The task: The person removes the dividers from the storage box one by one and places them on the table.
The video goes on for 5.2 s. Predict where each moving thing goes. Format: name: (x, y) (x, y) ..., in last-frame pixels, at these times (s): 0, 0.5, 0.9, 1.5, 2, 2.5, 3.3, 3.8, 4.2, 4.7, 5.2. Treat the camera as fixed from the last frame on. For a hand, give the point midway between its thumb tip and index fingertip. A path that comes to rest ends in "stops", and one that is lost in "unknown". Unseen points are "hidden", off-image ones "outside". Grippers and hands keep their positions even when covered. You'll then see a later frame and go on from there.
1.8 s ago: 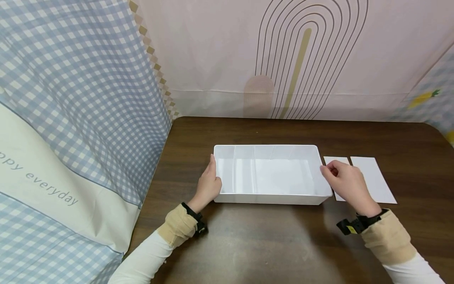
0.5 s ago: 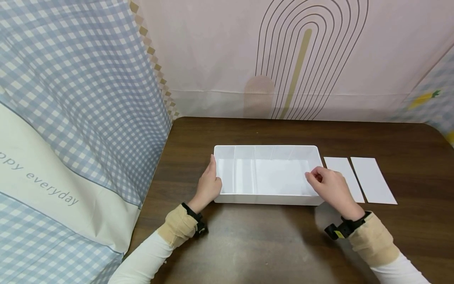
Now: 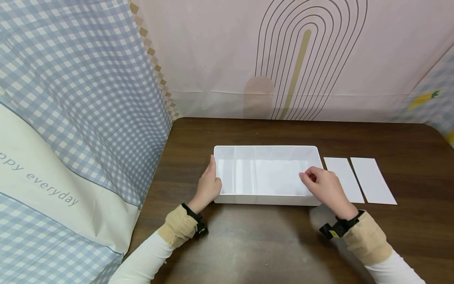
right hand: (304, 178) (297, 179) (293, 180) (287, 181) (279, 182) (276, 182) (271, 181) (264, 181) (262, 180) (257, 181) (256, 182)

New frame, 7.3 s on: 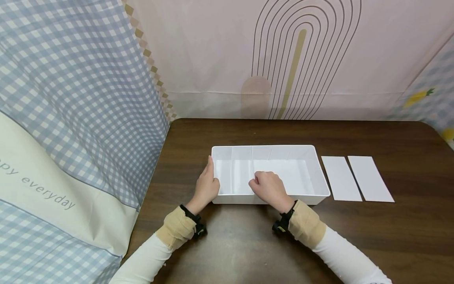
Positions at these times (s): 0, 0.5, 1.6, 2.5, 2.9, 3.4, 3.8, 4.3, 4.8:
white plastic divider: (253, 170) (253, 170) (253, 169) (256, 167) (256, 166) (257, 165) stops
right hand: (260, 183) (261, 183) (261, 181) (262, 180) (262, 179) (263, 178) (264, 177) stops

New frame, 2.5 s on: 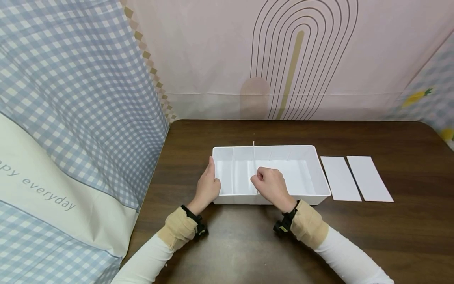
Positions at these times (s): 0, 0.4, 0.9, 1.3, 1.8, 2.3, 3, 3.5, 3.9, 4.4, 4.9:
white plastic divider: (255, 167) (255, 167) (256, 166) (257, 165) (257, 164) (257, 163) (259, 162) (262, 161) (267, 159) (269, 158) (274, 157)
right hand: (261, 180) (262, 180) (262, 178) (263, 178) (264, 178) (266, 176) (271, 175) (276, 173) (280, 171) (285, 170) (291, 168)

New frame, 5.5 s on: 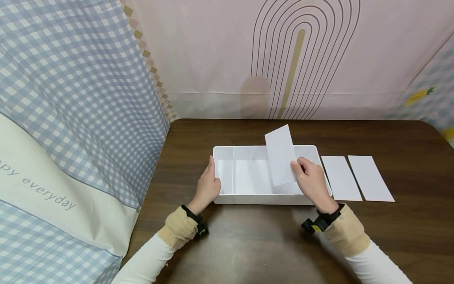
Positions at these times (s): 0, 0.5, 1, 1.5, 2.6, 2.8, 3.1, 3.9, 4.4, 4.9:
white plastic divider: (282, 155) (287, 155) (291, 154) (300, 152) (313, 150) (316, 150) (320, 150) (332, 152) (338, 153) (344, 152)
right hand: (297, 167) (303, 167) (307, 166) (315, 164) (329, 161) (331, 161) (335, 161) (347, 164) (353, 165) (360, 164)

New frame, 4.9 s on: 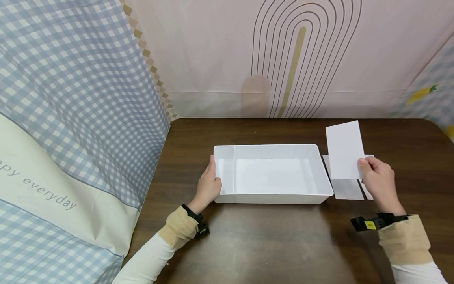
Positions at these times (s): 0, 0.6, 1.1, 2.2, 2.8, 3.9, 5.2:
white plastic divider: (345, 151) (350, 155) (356, 156) (370, 161) (375, 164) (388, 168) (400, 173)
right hand: (362, 163) (367, 167) (371, 167) (384, 170) (393, 172) (409, 176) (419, 180)

